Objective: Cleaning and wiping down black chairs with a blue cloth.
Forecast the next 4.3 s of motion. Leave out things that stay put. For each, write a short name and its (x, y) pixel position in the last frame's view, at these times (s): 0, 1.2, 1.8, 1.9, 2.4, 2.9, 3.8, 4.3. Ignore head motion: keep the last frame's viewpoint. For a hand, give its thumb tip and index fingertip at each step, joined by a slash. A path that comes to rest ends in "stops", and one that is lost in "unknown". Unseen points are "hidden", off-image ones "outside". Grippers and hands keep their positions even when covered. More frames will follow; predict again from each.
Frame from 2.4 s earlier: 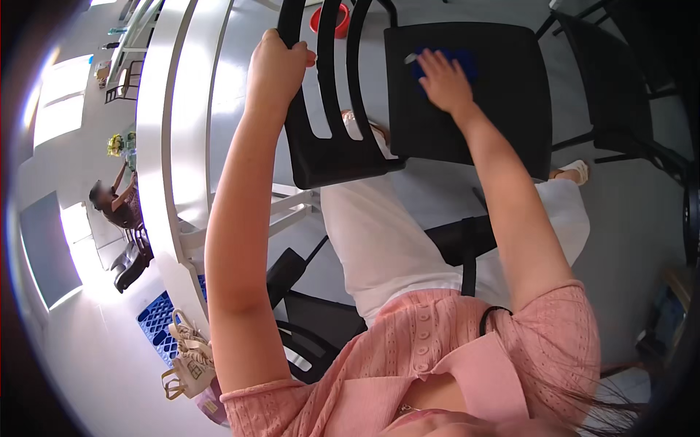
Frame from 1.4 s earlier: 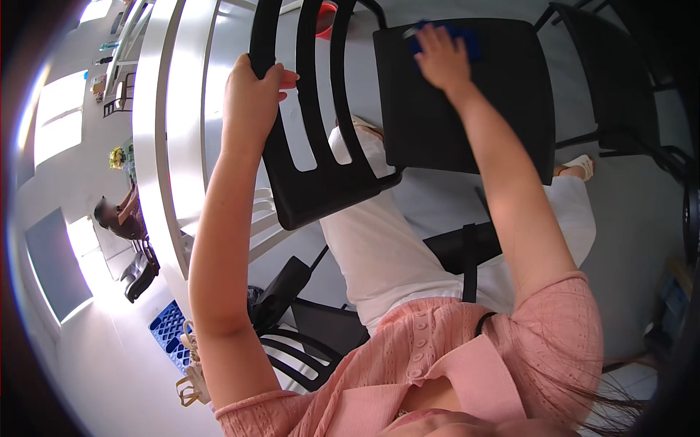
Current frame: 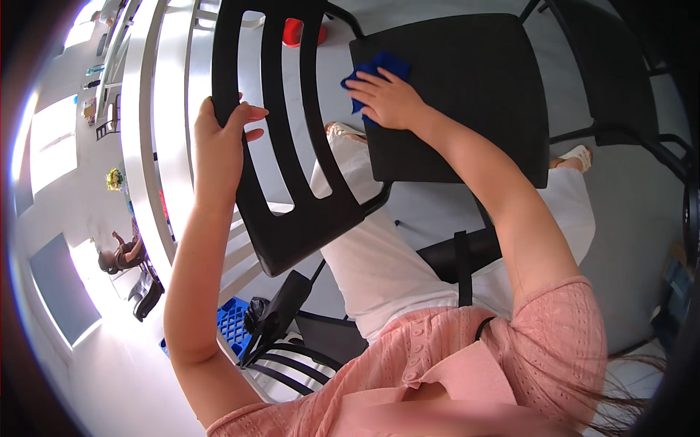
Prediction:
black slat-back chair: (389, 137) (398, 107) (402, 109) (404, 103) (399, 101) (396, 117) (386, 121) (390, 114)
blue cloth: (375, 81) (436, 35) (520, 93) (522, 61) (505, 26) (536, 132) (502, 155) (404, 139)
left hand: (245, 104)/(245, 99) (242, 105)/(239, 100) (238, 105)/(237, 104) (238, 105)/(238, 104) (233, 109)/(234, 106) (245, 85)/(243, 85) (246, 78)/(246, 79) (255, 73)/(255, 72)
right hand: (365, 111)/(352, 93) (406, 52)/(407, 29) (492, 96)/(503, 71) (494, 56)/(509, 36) (501, 27)/(516, 21) (519, 136)/(534, 118) (497, 179)/(480, 162) (405, 167)/(379, 156)

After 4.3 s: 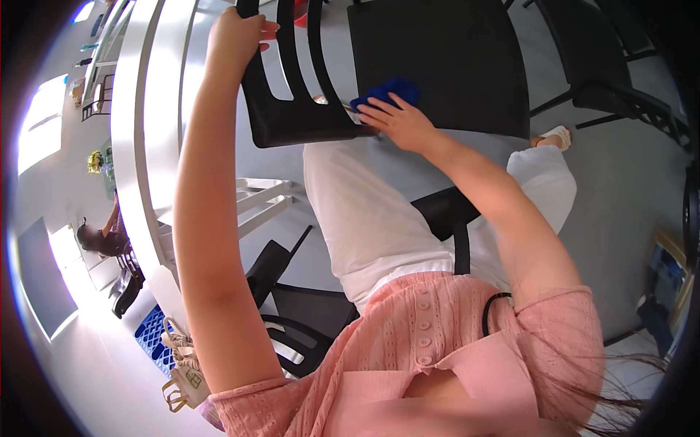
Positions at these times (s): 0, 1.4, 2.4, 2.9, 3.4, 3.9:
blue cloth: (387, 98) (482, 109) (489, 114) (496, 45) (473, 6) (497, 58)
left hand: (262, 15)/(260, 18) (249, 23)/(247, 23) (247, 22)/(247, 26) (238, 30)/(237, 32) (240, 41)/(238, 42) (246, 32)/(243, 36)
right hand: (388, 126)/(363, 114) (481, 134)/(461, 111) (463, 127)/(471, 100) (478, 39)/(498, 28) outside (494, 53)/(510, 48)

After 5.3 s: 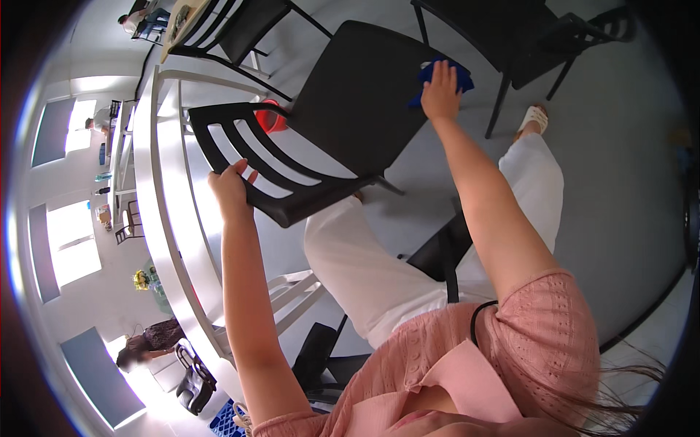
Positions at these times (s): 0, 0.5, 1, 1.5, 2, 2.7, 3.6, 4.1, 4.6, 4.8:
black slat-back chair: (328, 133) (330, 129) (327, 133) (327, 133) (323, 134) (327, 135) (304, 140) (331, 142) (333, 149) (348, 157)
blue cloth: (444, 80) (448, 77) (378, 160) (394, 154) (380, 166) (376, 165) (376, 175) (400, 221) (382, 203) (381, 197)
left hand: (234, 166)/(229, 163) (224, 170)/(223, 166) (223, 156)/(224, 154) (229, 147)/(236, 143) (231, 145)/(238, 139) (228, 143)/(235, 135) (210, 149)/(215, 148) (378, 203)/(394, 191) (358, 206)/(368, 196) (361, 200)/(369, 191)
right hand: (424, 83)/(435, 63) (447, 74)/(468, 74) (381, 154)/(384, 160) (395, 138)/(390, 146) (378, 156)/(376, 158) (377, 174)/(371, 152) (367, 176)/(366, 160) (386, 223)/(383, 202) (291, 152)/(308, 137) (368, 162)/(377, 149)

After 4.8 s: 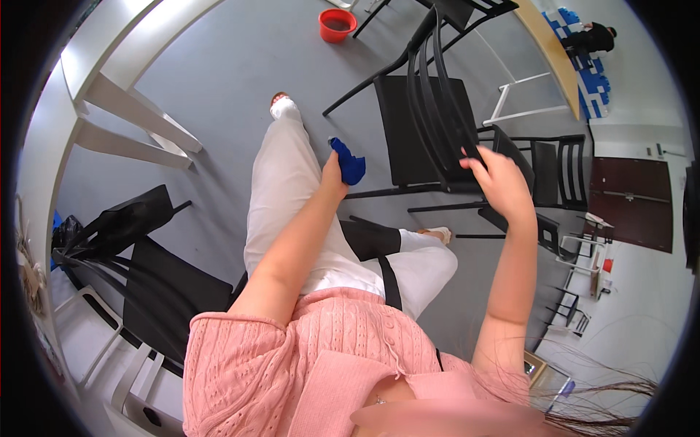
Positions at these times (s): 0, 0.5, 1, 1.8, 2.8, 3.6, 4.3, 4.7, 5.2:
black slat-back chair: (424, 129) (432, 134) (434, 129) (427, 131) (428, 135) (436, 134) stops
blue cloth: (348, 162) (392, 117) (385, 92) (403, 171) (403, 180) (423, 97) (449, 212) stops
left hand: (336, 145)/(346, 148) (394, 116)/(376, 118) (378, 92)/(360, 92) (402, 167)/(382, 158) (403, 174)/(389, 165) (410, 75)/(415, 80) (443, 205)/(442, 198) (443, 203)/(441, 202) (446, 206)/(441, 206)
right hand: (471, 158)/(469, 157) (470, 194)/(470, 188) (473, 204)/(472, 193) (474, 197)/(472, 186) (475, 180)/(473, 173) (480, 177)/(477, 173) (487, 167)/(487, 164) (502, 159)/(490, 160) (497, 164)/(490, 172)

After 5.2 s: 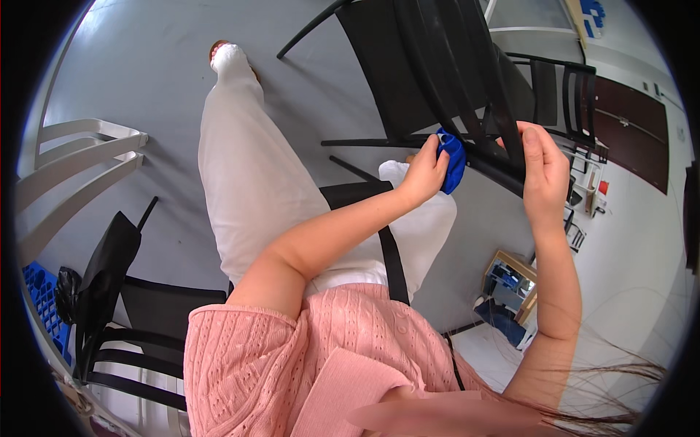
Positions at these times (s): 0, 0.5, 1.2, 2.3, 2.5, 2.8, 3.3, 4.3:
black slat-back chair: (432, 74) (435, 67) (459, 78) (449, 85) (452, 75) (431, 76) (474, 86) (450, 85)
blue cloth: (451, 161) (373, 17) (445, 90) (493, 144) (444, 117) (480, 89) (468, 37) (481, 136)
left hand: (446, 153)/(440, 152) (358, 3)/outside (438, 96)/(438, 89) (475, 135)/(479, 122) (433, 112)/(431, 98) (471, 100)/(466, 73) outside (451, 134)/(457, 125)
right hand: (526, 128)/(511, 129) (524, 132)/(509, 134) (520, 112)/(508, 120) (562, 94)/(514, 75) (557, 93)/(515, 76) (539, 94)/(512, 84) (513, 100)/(500, 97) (533, 85)/(515, 70)

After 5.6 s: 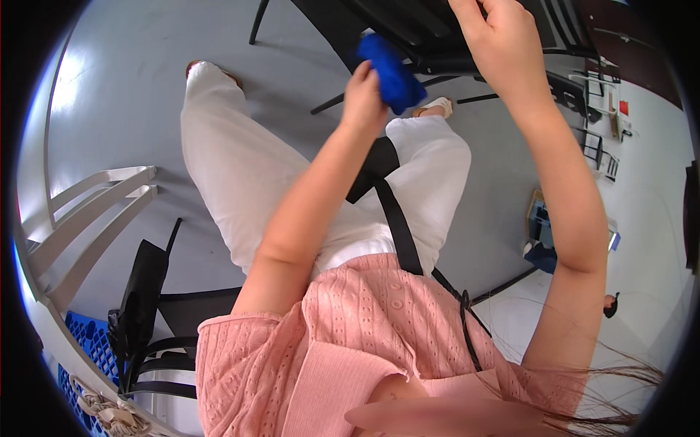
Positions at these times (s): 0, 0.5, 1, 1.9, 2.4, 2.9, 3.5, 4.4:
blue cloth: (390, 72) (415, 70) (349, 35) (379, 75) (407, 71) (396, 83) stops
left hand: (378, 68)/(385, 62) (408, 55)/(388, 55) (350, 36)/(338, 24) (389, 81)/(390, 65) (394, 83)/(403, 64) (376, 78)/(409, 57) (367, 77)/(409, 58) (379, 77)/(404, 60)
right hand: outside outside outside/(449, 5) stops

